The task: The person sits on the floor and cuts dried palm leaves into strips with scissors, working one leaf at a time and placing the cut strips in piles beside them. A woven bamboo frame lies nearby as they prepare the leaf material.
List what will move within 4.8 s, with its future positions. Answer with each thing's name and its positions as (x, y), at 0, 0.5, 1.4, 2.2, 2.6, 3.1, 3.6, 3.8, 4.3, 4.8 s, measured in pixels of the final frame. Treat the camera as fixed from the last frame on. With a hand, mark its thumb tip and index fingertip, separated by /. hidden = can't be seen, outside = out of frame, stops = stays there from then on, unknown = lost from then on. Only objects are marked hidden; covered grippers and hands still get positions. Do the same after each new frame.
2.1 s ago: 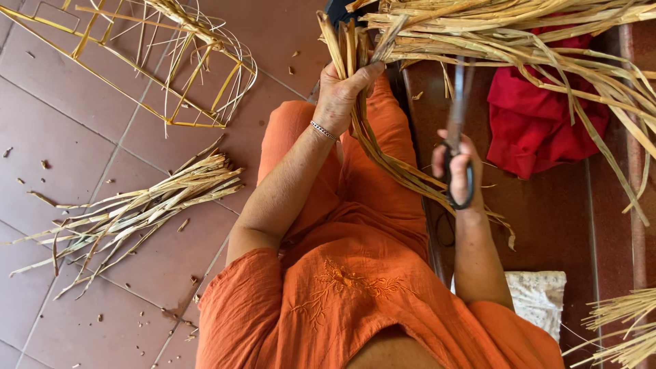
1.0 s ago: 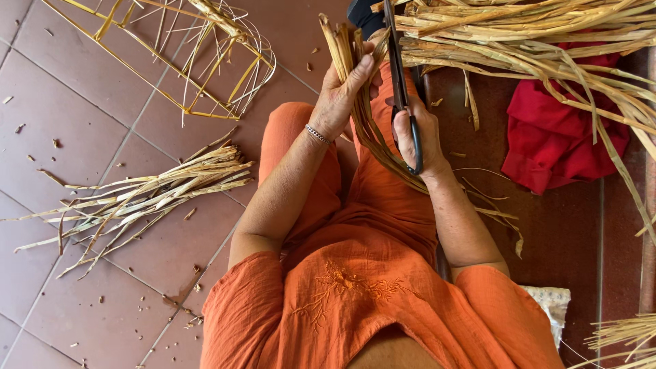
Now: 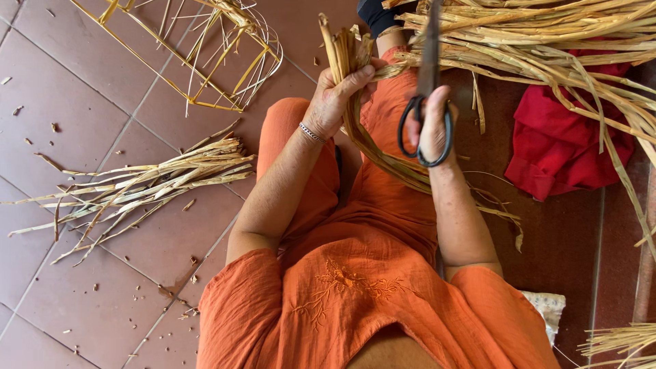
large black-handled scissors: (428, 90) (400, 106) (395, 106) (394, 100) (387, 98) (388, 93) (377, 93) (372, 99) (367, 109) (369, 111)
small bunch of dried palm leaves: (371, 150) (374, 151) (369, 149) (369, 146) (369, 152) (369, 147) (364, 145) (361, 146) (354, 152) (353, 159)
left hand: (368, 65)/(382, 59) (367, 70)/(365, 45) (369, 70)/(369, 61) (345, 48)/(366, 42) (359, 59)/(372, 61) (350, 48)/(358, 25) (349, 49)/(352, 42) (337, 49)/(340, 45) (338, 61)/(341, 57) (332, 67)/(337, 61)
right hand: (444, 91)/(408, 97) (399, 128)/(401, 96) (390, 117)/(390, 104) (397, 121)/(380, 104) (385, 108)/(385, 89) (383, 106)/(381, 93) (371, 105)/(371, 100) (374, 108)/(363, 96) (364, 122)/(366, 97) (367, 125)/(364, 102)

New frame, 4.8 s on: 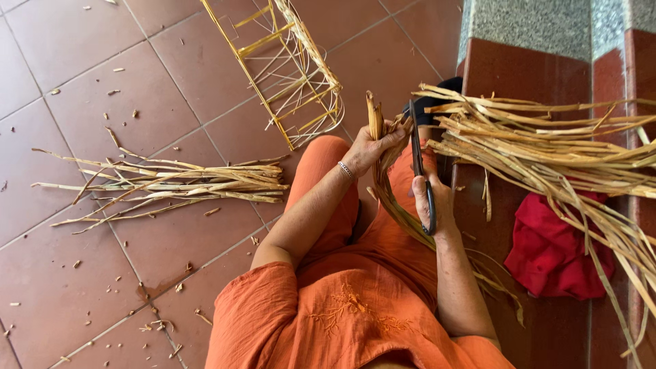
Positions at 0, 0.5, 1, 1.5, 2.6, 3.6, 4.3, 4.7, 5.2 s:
large black-handled scissors: (420, 170) (413, 171) (416, 173) (416, 175) (432, 188) (424, 184) (438, 156) (456, 161) (429, 186)
left hand: (400, 134)/(403, 132) (392, 126)/(393, 126) (393, 135)/(395, 132) (395, 144)/(396, 140) (401, 171)/(401, 172) (407, 152)/(408, 150) (419, 186)/(412, 135) (413, 168)/(414, 157) (406, 155)/(407, 151)
right hand: (419, 177)/(415, 165) (413, 176)/(412, 160) (420, 187)/(415, 169) (413, 187)/(412, 175) (415, 209)/(440, 182) (424, 200)/(419, 183) (413, 167)/(438, 149) (428, 167)/(449, 149) (437, 201)/(420, 183)

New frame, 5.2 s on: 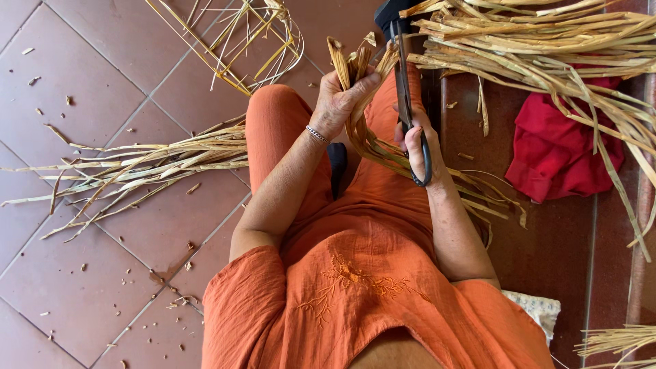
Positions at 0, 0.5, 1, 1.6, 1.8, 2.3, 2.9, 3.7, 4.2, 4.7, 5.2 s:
large black-handled scissors: (406, 111) (406, 113) (416, 104) (456, 72) (447, 72) (403, 104) (401, 111) (541, 126) (526, 155) stops
small bunch of dried palm leaves: (371, 150) (370, 150) (367, 154) (370, 156) (365, 155) (365, 151) (366, 153) (361, 145) (353, 133) (313, 144) (313, 169)
left hand: (373, 78)/(375, 72) (370, 82)/(374, 75) (373, 76)/(375, 72) (391, 103)/(381, 64) (393, 102)/(394, 83) (376, 77)/(375, 74) (375, 76)/(376, 75) (314, 69)/(313, 55) (289, 51)/(302, 47) (130, 72)/(143, 66) (118, 169)/(122, 163)
right hand: (415, 128)/(396, 108) (404, 133)/(398, 111) (405, 125)/(403, 105) (414, 86)/(442, 54) (407, 90)/(433, 60) (406, 123)/(397, 100) (399, 124)/(387, 120) (503, 133)/(542, 118) unknown

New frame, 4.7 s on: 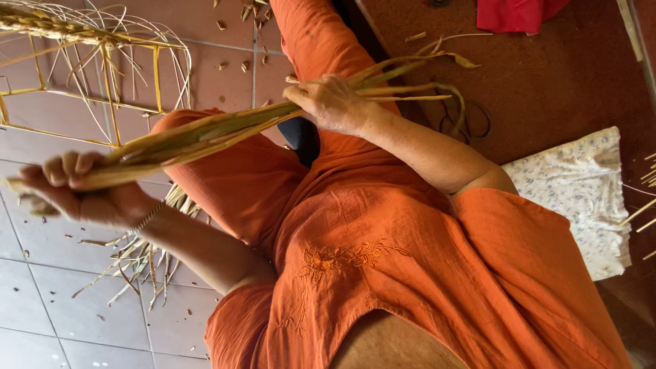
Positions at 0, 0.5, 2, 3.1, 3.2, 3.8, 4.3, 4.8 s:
large black-handled scissors: outside outside outside outside outside outside (255, 48) (279, 32)
small bunch of dried palm leaves: (236, 128) (256, 149) (179, 55) (185, 83) (187, 88) (142, 88) (140, 86) (121, 100)
left hand: (29, 192)/(30, 180) (111, 258)/(113, 249) (187, 52)/(206, 48) (190, 96)/(206, 80) (199, 97)/(201, 77) (148, 87)/(167, 79) (147, 83)/(167, 74) (130, 92)/(135, 75)
right hand: (292, 101)/(289, 95) (281, 120)/(294, 97) outside outside outside outside (271, 75)/(254, 41) (304, 39)/(269, 56)

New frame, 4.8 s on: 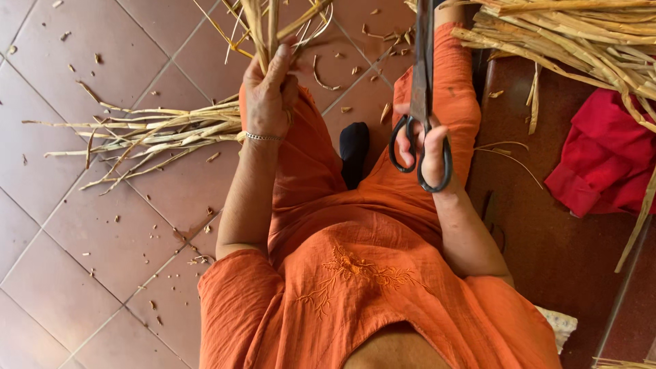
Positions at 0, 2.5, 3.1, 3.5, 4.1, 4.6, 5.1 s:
large black-handled scissors: (421, 108) (192, 77) (232, 77) (446, 145) (512, 190) (514, 172) (517, 134)
small bunch of dried palm leaves: (266, 51) (206, 122) hidden hidden hidden hidden hidden
left hand: (280, 52)/(293, 43) (146, 122)/(149, 125) (172, 120)/(176, 119) (220, 66)/(224, 61) (335, 31)/(342, 27) (348, 43)/(354, 39) (346, 43)/(353, 40)
right hand: (442, 132)/(396, 112) (403, 88)/(391, 107) (421, 98)/(410, 111) (474, 167)/(499, 161) (488, 209)/(516, 197) (506, 58)/(530, 24) (517, 30)/(518, 20)

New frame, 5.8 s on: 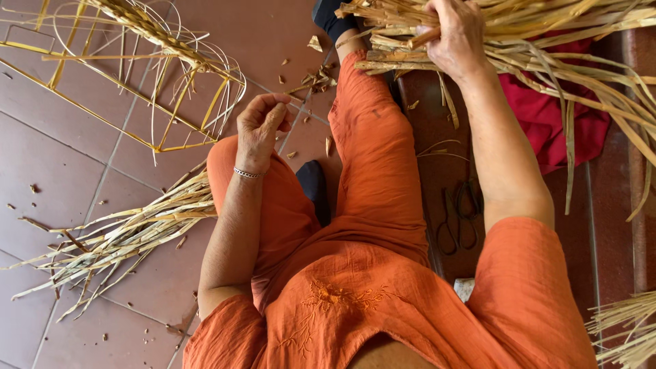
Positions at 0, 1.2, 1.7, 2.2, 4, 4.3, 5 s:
thick bunch of long dried palm leaves: (523, 21) (467, 69) (472, 79) (470, 66) (361, 102) (325, 140) (380, 106)
left hand: (281, 106)/(286, 101) (339, 113)/(324, 68) (347, 121)/(335, 86) (331, 100)/(327, 82) (136, 194)/(142, 195) (90, 233)/(99, 233) (350, 158)/(329, 109)
right hand: (420, 18)/(429, 11) (336, 105)/(350, 80) (346, 122)/(325, 59) (339, 97)/(350, 84) unknown

